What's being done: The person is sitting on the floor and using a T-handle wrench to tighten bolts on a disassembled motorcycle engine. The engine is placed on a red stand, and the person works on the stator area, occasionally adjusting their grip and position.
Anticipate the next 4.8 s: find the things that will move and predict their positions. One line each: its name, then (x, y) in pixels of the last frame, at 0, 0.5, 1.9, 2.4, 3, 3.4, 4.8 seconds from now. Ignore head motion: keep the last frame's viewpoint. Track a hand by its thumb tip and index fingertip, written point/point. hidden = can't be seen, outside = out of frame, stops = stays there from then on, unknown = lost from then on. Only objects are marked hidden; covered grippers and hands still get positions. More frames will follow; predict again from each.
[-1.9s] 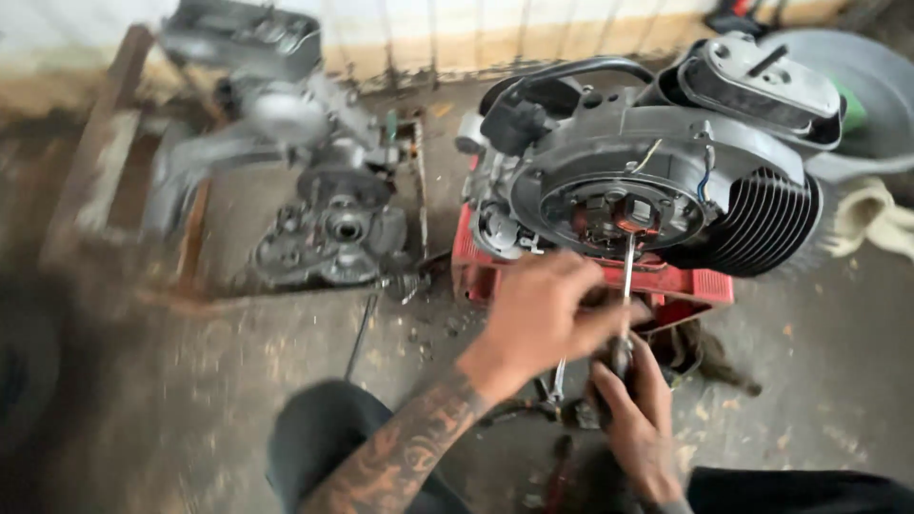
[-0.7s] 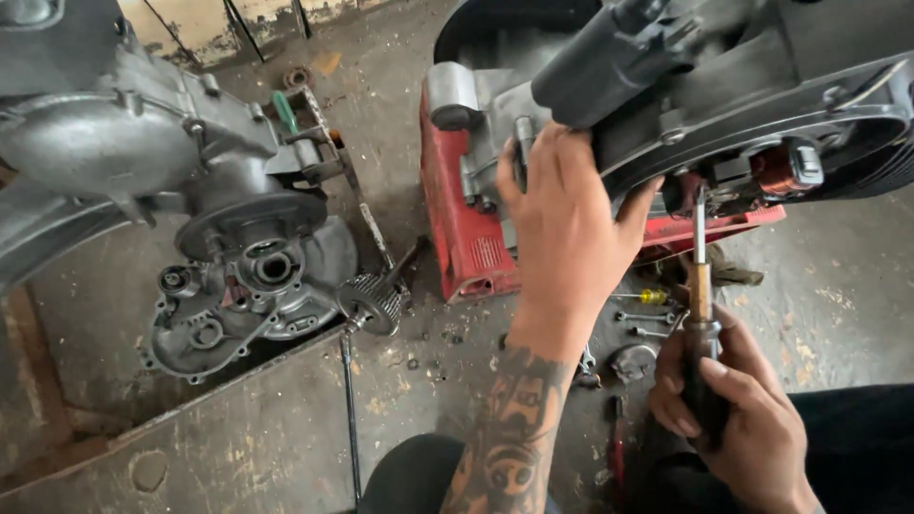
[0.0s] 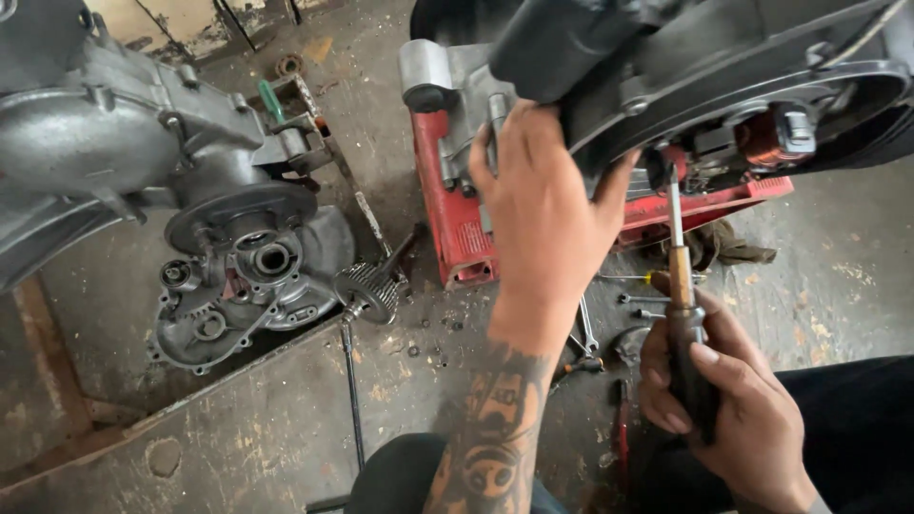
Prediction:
large screwdriver with dark handle and brass collar: (683, 297) (681, 287) (707, 276) (704, 272) (702, 271) (704, 282) (714, 287)
right hand: (700, 352)/(664, 284) (700, 340)/(658, 272) (750, 301)/(677, 262) (743, 297)/(675, 254) (720, 318)/(694, 251) (750, 373)/(690, 252) (753, 335)/(693, 221)

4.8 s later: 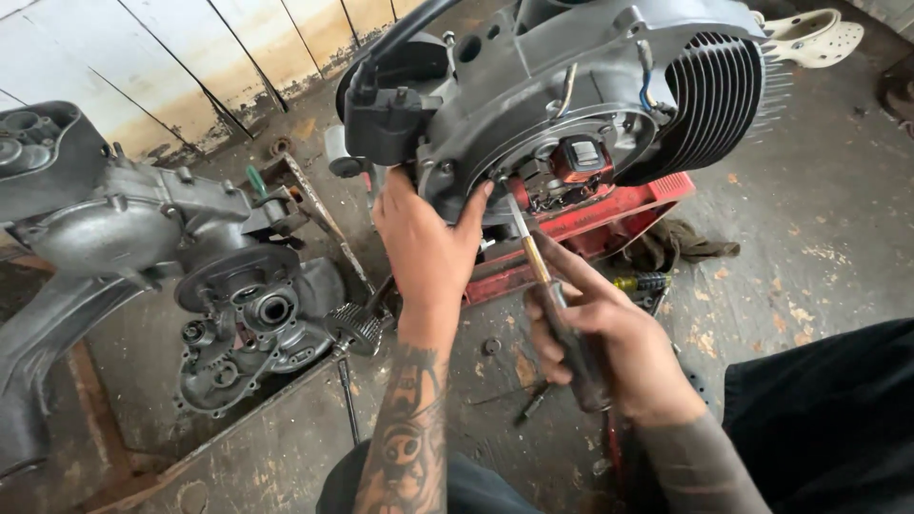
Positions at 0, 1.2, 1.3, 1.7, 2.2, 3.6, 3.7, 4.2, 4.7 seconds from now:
large screwdriver with dark handle and brass collar: (546, 286) (658, 263) (675, 247) (653, 242) (661, 235) (666, 234) (676, 234) (667, 229) (666, 229)
left hand: (486, 188)/(416, 170) (500, 187)/(424, 158) (498, 187)/(423, 161) (497, 186)/(424, 157) (502, 186)/(427, 160) (505, 182)/(431, 159) (506, 182)/(429, 160) (503, 182)/(429, 159) (505, 183)/(438, 161)
right hand: (568, 318)/(532, 237) (664, 291)/(652, 208) (693, 275)/(672, 195) (676, 257)/(636, 196) (685, 252)/(646, 189) (704, 232)/(645, 187) (708, 227)/(654, 188) (666, 245)/(654, 172) (656, 268)/(664, 190)

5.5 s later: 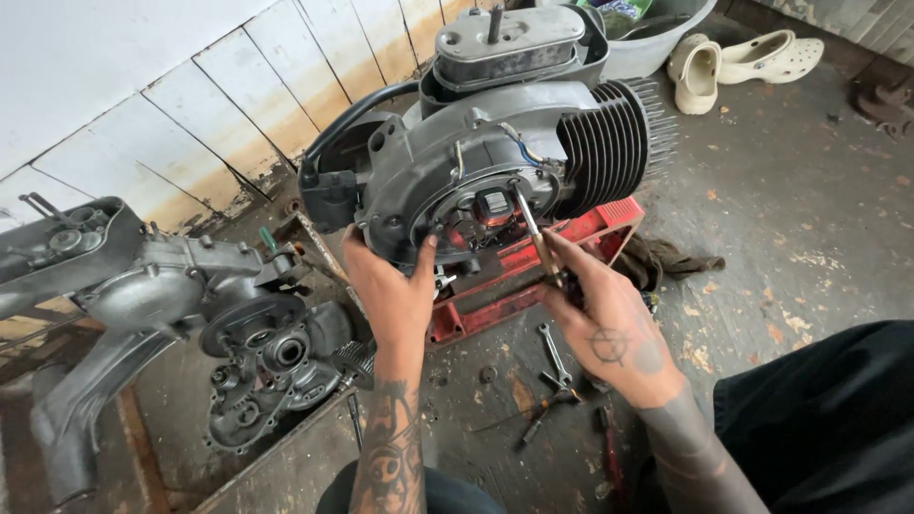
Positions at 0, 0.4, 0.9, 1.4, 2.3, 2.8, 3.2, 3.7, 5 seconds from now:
large screwdriver with dark handle and brass collar: (548, 264) (570, 279) (519, 303) (492, 312) (493, 316) (501, 314) (501, 312) (499, 316) (518, 307)
left hand: (437, 240)/(365, 221) (447, 251)/(360, 230) (500, 325)/(473, 306) (509, 398)/(485, 375) (516, 400)/(492, 383) (522, 398)/(497, 380) (526, 398)/(499, 380) (530, 400)/(502, 382) (557, 396)/(527, 379)
right hand: (542, 296)/(539, 231) (574, 307)/(561, 259) (534, 309)/(511, 277) (527, 315)/(502, 274) (523, 316)/(495, 286) (531, 312)/(498, 285) (532, 311)/(497, 284) (527, 322)/(491, 297) (545, 310)/(503, 287)

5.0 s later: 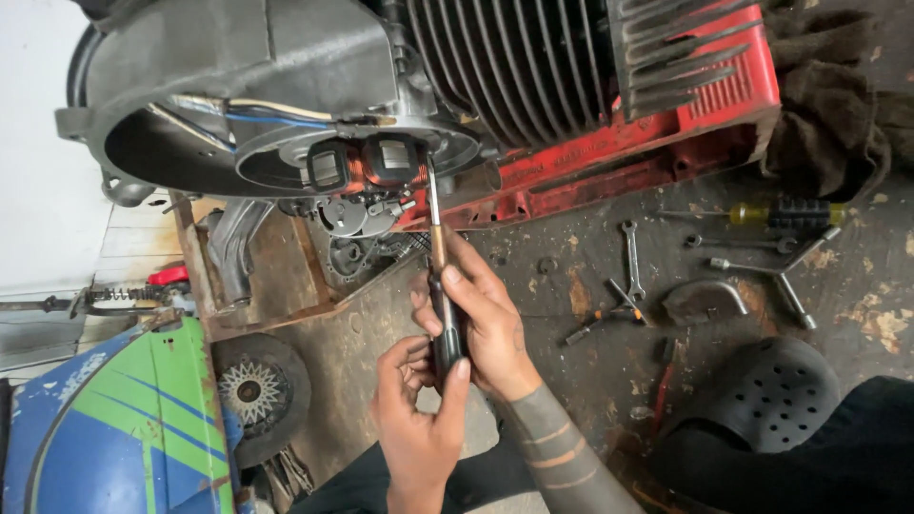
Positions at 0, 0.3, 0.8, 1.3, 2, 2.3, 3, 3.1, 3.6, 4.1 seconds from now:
large screwdriver with dark handle and brass collar: (438, 260) (440, 258) (433, 260) (422, 247) (421, 252) (419, 254) (426, 261) (427, 260) (513, 266) (566, 267)
left hand: (460, 371)/(431, 344) (453, 378)/(422, 372) (240, 217)/(87, 171) (291, 174)/(113, 145) (300, 169)/(119, 147) (299, 167)/(115, 142) (302, 169)/(110, 154) (298, 171)/(106, 168) (447, 171)/(333, 144) (446, 146)/(352, 125)
right hand: (449, 277)/(429, 230) (454, 278)/(420, 252) (454, 271)/(415, 285) (436, 258)/(412, 281) (418, 260)/(405, 269) (434, 258)/(392, 252) (408, 274)/(427, 261) (409, 274)/(428, 262) (500, 297)/(509, 277) (557, 299)/(570, 275)

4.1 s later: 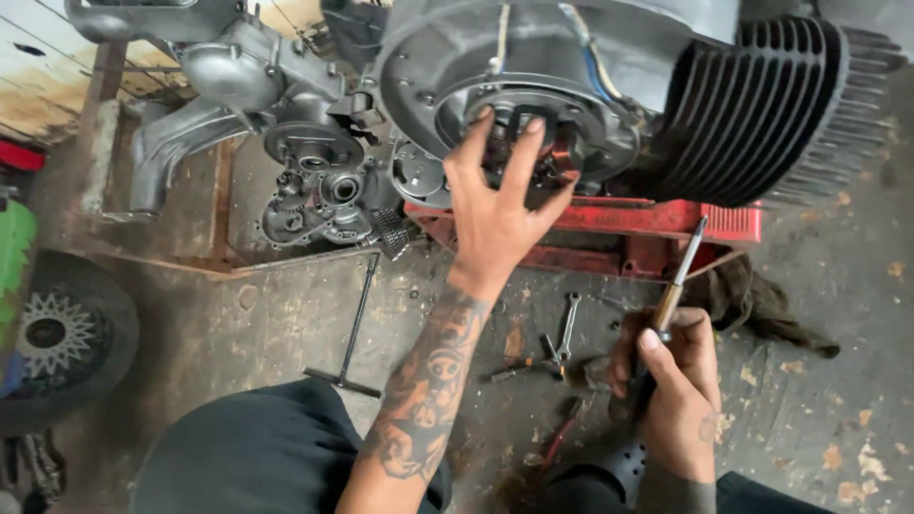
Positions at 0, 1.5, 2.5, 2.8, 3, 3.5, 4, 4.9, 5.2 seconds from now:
large screwdriver with dark handle and brass collar: (664, 317) (601, 306) (557, 242) (548, 240) (556, 244) (524, 238) (534, 227) (547, 219) (536, 221)
left hand: (568, 178)/(542, 126) (506, 191)/(471, 148) (523, 184)/(477, 149) (513, 188)/(476, 150) (498, 194)/(482, 154) (492, 197)/(482, 148) (495, 194)/(484, 145) (453, 133)/(374, 87) (449, 127)/(385, 102)
right hand: (647, 341)/(662, 324) (592, 347)/(602, 314) (558, 268)/(569, 204) (553, 266)/(564, 203) (569, 264)/(574, 220) (548, 243)/(513, 231) (561, 229)/(527, 237) (528, 230)/(558, 178) (523, 228)/(559, 159)

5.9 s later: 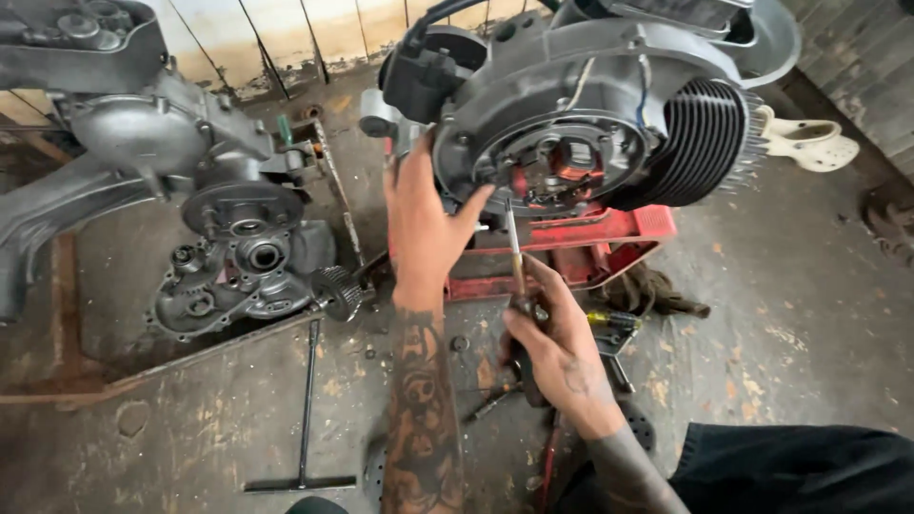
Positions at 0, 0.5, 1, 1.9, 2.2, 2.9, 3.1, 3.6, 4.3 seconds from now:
large screwdriver with dark handle and brass collar: (520, 291) (521, 266) (520, 264) (521, 256) (524, 258) (517, 255) (511, 256) (520, 267) (528, 260)
left hand: (489, 189)/(428, 135) (505, 177)/(434, 143) (501, 174)/(432, 146) (477, 202)/(428, 150) (470, 200)/(431, 149) (450, 179)/(426, 139) (447, 179)/(430, 144) (437, 186)/(426, 146) (446, 193)/(418, 142)
right hand: (511, 316)/(518, 258) (517, 283)/(519, 233) (523, 274)/(519, 242) (546, 259)/(512, 271) (543, 266)/(522, 276) (511, 312)/(528, 259) (509, 303)/(520, 253) (545, 281)/(522, 270) (552, 289)/(519, 231)

